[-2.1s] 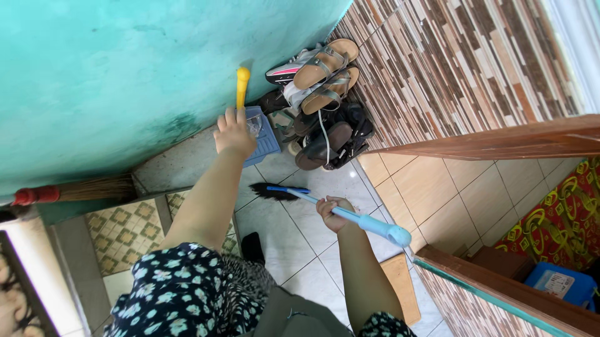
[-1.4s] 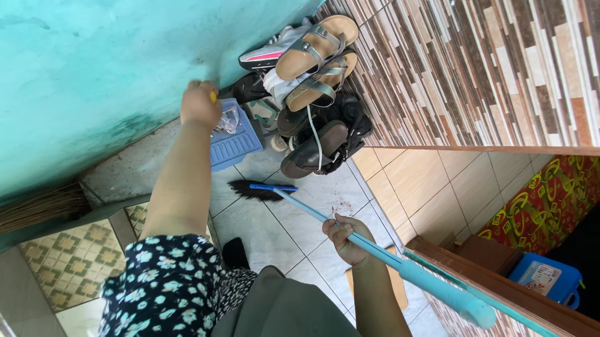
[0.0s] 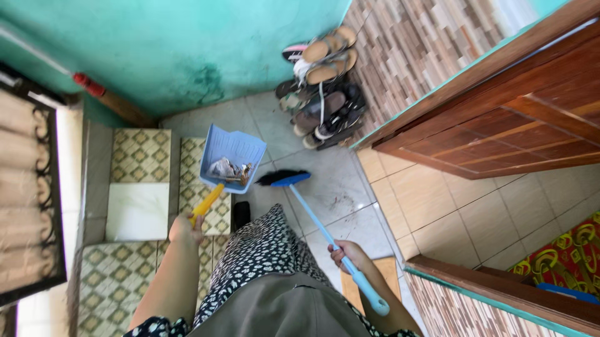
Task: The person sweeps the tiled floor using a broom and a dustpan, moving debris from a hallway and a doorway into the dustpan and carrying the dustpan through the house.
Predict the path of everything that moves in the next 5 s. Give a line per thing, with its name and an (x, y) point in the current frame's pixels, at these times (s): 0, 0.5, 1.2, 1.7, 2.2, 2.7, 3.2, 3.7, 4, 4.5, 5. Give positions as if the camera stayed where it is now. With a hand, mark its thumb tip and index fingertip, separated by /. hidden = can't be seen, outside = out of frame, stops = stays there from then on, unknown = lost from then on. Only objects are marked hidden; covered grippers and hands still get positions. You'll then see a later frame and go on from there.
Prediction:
blue broom with black bristles: (317, 222) (262, 152) (279, 166) (276, 156) (303, 198) (213, 146) (240, 140) (269, 156) (284, 176) (277, 167) (323, 248)
blue dustpan with yellow handle: (231, 167) (194, 151) (207, 134) (209, 144) (204, 138) (159, 147) (168, 135) (179, 123) (185, 109) (205, 130) (248, 164)
left hand: (190, 212)/(189, 215) (151, 227)/(146, 227) (163, 194)/(162, 195) (167, 195)/(163, 196) (161, 192)/(166, 194) (110, 231)/(110, 231) (117, 224)/(121, 222) (136, 188)/(140, 188) (143, 169)/(145, 169) (159, 182)/(158, 180) (193, 201)/(198, 201)
right hand: (334, 240)/(331, 245) (273, 167)/(270, 176) (300, 199)/(295, 198) (287, 176)/(284, 185) (323, 235)/(319, 232) (228, 165)/(226, 173) (258, 164)/(257, 163) (283, 186)/(280, 184) (303, 203)/(301, 199) (285, 191)/(281, 198) (331, 288)/(331, 281)

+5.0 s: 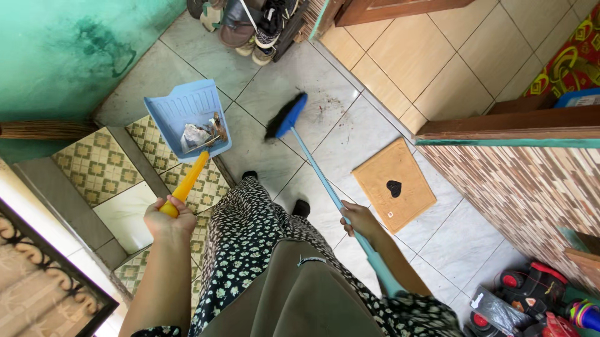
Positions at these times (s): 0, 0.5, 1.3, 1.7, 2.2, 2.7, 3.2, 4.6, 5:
blue broom with black bristles: (319, 173) (303, 180) (352, 125) (381, 190) (422, 171) (359, 194) (348, 147) (336, 206) (359, 201)
blue dustpan with yellow handle: (192, 130) (189, 153) (271, 162) (290, 170) (291, 175) (283, 182) (276, 194) (278, 198) (277, 199)
left hand: (160, 199)/(167, 196) (176, 223)/(178, 222) (223, 239)/(223, 238) (256, 201)/(256, 200) (255, 209)/(255, 208) (269, 204)/(266, 205) (259, 222)/(256, 222) (264, 213)/(260, 212) (262, 228)/(256, 227)
right hand: (341, 207)/(340, 199) (328, 208)/(322, 199) (361, 148)/(359, 152) (408, 221)/(404, 225) (414, 202)/(411, 198) (377, 227)/(376, 225) (356, 176)/(353, 168) (353, 244)/(356, 228) (389, 251)/(388, 233)

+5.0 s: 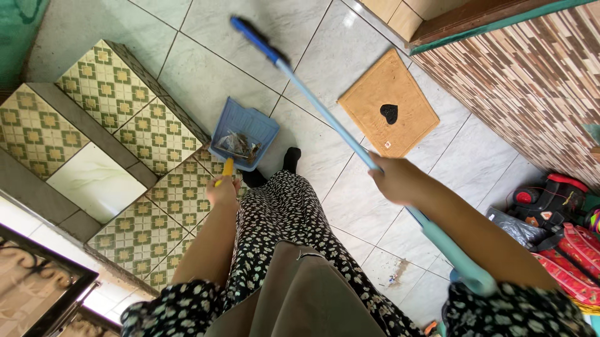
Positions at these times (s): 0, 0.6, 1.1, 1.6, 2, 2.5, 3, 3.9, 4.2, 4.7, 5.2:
blue broom with black bristles: (328, 117) (305, 178) (328, 101) (328, 187) (438, 200) (497, 248) (520, 220) (399, 89) (349, 60) (433, 183) (359, 175)
blue dustpan with yellow handle: (242, 139) (242, 150) (240, 152) (248, 153) (310, 130) (433, 133) (478, 152) (357, 4) outside (399, 18) (425, 42)
left hand: (228, 174)/(222, 174) (234, 172)/(230, 175) (230, 184)/(226, 185) (227, 179)/(220, 180) (255, 165)/(252, 164) (373, 155)/(365, 148) (405, 156)/(401, 153) (268, 92)/(264, 92) (251, 44)/(238, 39) (290, 45)/(289, 48) (331, 64)/(324, 62)
right hand: (369, 172)/(369, 152) (353, 212)/(349, 194) (343, 147)/(348, 132) (370, 240)/(364, 224) (440, 250)/(438, 236) (500, 267)/(492, 270) (528, 251)/(514, 250) (409, 138)/(400, 129) (352, 102)/(348, 95) (418, 208)/(412, 205) (372, 230)/(365, 220)

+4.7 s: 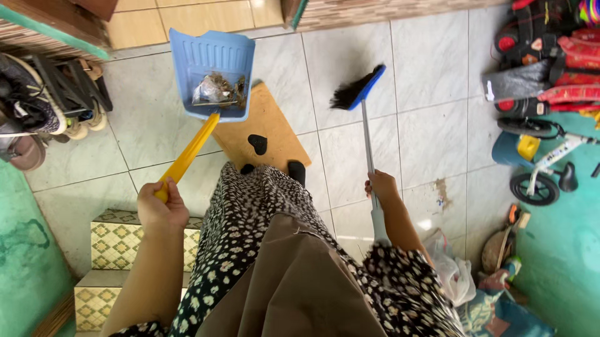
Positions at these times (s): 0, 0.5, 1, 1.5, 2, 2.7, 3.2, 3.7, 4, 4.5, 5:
blue broom with black bristles: (367, 145) (304, 188) (367, 168) (406, 147) (392, 120) (415, 89) (405, 74) (416, 90) (420, 87) (483, 73) (460, 115)
blue dustpan with yellow handle: (214, 86) (247, 82) (280, 109) (306, 122) (334, 106) (359, 62) (360, 56) (367, 60) (376, 60) (409, 60) (430, 72)
left hand: (156, 183)/(160, 181) (190, 171)/(189, 168) (233, 198)/(232, 197) (274, 194)/(269, 191) (311, 145)/(301, 144) (329, 92)/(323, 89) (332, 82)/(326, 80) (335, 84)/(329, 82) (343, 89)/(337, 87) (375, 88)/(368, 86) (393, 89)/(387, 83)
right hand: (369, 175)/(366, 173) (343, 222)/(337, 214) (389, 211)/(385, 202) (411, 177)/(404, 179) (406, 154)/(399, 147) (417, 126)/(410, 123) (406, 108)/(400, 107) (417, 125)/(410, 123) (422, 126)/(414, 128) (480, 96)/(469, 102) (448, 151)/(445, 154)

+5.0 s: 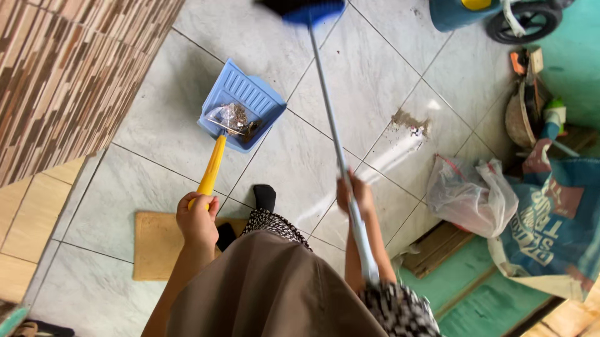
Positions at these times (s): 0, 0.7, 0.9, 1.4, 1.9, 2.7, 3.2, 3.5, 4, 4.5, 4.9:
blue broom with black bristles: (329, 110) (431, 119) (415, 100) (369, 187) (337, 124) (412, 214) (456, 208) (452, 244) (467, 217) (462, 254) (453, 225)
blue dustpan with yellow handle: (239, 114) (301, 113) (297, 110) (255, 128) (227, 153) (308, 171) (351, 182) (346, 194) (319, 206) (318, 202) (308, 200)
left hand: (209, 198)/(199, 196) (245, 180)/(236, 176) (242, 184)/(232, 180) (224, 199)/(214, 195) (196, 234)/(186, 231) (259, 239)/(250, 232) (310, 240)/(301, 235) (326, 241)/(317, 235) (292, 260)/(283, 256) (291, 257)/(282, 252) (277, 261)/(267, 255)
right hand: (349, 168)/(346, 183) (415, 156)/(422, 149) (396, 137)/(402, 130) (389, 267)/(395, 243) (338, 156)/(345, 141) (395, 275)/(405, 266) (450, 229)/(453, 222) (465, 285)/(459, 269) (464, 243)/(459, 239) (484, 307)/(481, 291) (455, 255)/(450, 252)

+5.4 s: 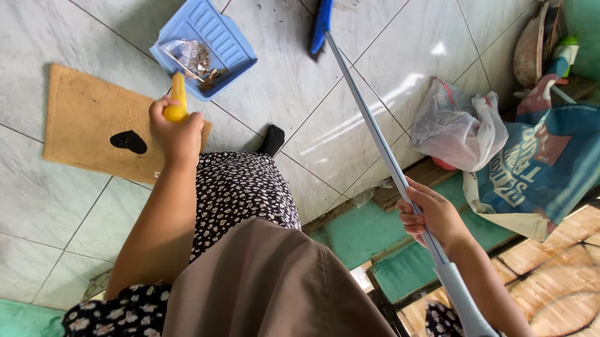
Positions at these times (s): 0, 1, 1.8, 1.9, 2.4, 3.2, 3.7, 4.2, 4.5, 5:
blue broom with black bristles: (380, 140) (319, 154) (309, 120) (303, 152) (404, 98) (362, 141) (279, 143) (315, 181) (312, 184) (242, 267)
blue dustpan with yellow handle: (200, 54) (192, 46) (163, 45) (162, 47) (164, 38) (167, 46) (90, 54) (78, 64) (75, 92) (111, 106)
left hand: (194, 110)/(173, 103) (206, 93)/(192, 82) (174, 88)/(160, 81) (174, 92)/(160, 85) (152, 110)/(139, 102) (136, 112)/(120, 101) (96, 112)/(79, 102) (54, 129)/(35, 116) (76, 141)/(64, 132) (81, 147)/(64, 135)
right hand: (410, 189)/(397, 175) (372, 224)/(364, 211) (332, 173)/(335, 153) (342, 206)/(337, 186) (399, 140)/(399, 134) (403, 234)/(396, 213) (299, 214)/(304, 195) (331, 286)/(332, 264) (308, 230)/(308, 224) outside/(265, 319)

